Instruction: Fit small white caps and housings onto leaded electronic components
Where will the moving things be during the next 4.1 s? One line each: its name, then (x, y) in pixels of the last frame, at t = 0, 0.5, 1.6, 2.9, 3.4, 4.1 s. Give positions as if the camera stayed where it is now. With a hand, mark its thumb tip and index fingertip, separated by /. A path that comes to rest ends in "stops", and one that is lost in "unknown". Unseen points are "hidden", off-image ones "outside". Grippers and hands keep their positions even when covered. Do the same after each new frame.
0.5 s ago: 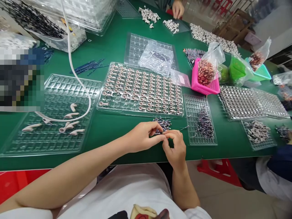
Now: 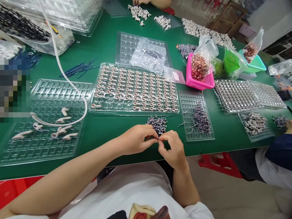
small dark leaded component: (158, 139) (160, 136) (161, 139) (161, 140) (168, 137) (166, 137)
left hand: (157, 140)/(158, 142) (156, 134)/(156, 137) (158, 137)/(154, 140) (158, 139)/(154, 141) (154, 127)/(158, 125) (159, 129)/(159, 126)
right hand: (161, 140)/(159, 142) (162, 139)/(162, 136) (166, 141)/(165, 140) (167, 141)/(167, 141) (172, 137)/(172, 137) (168, 140)/(167, 139)

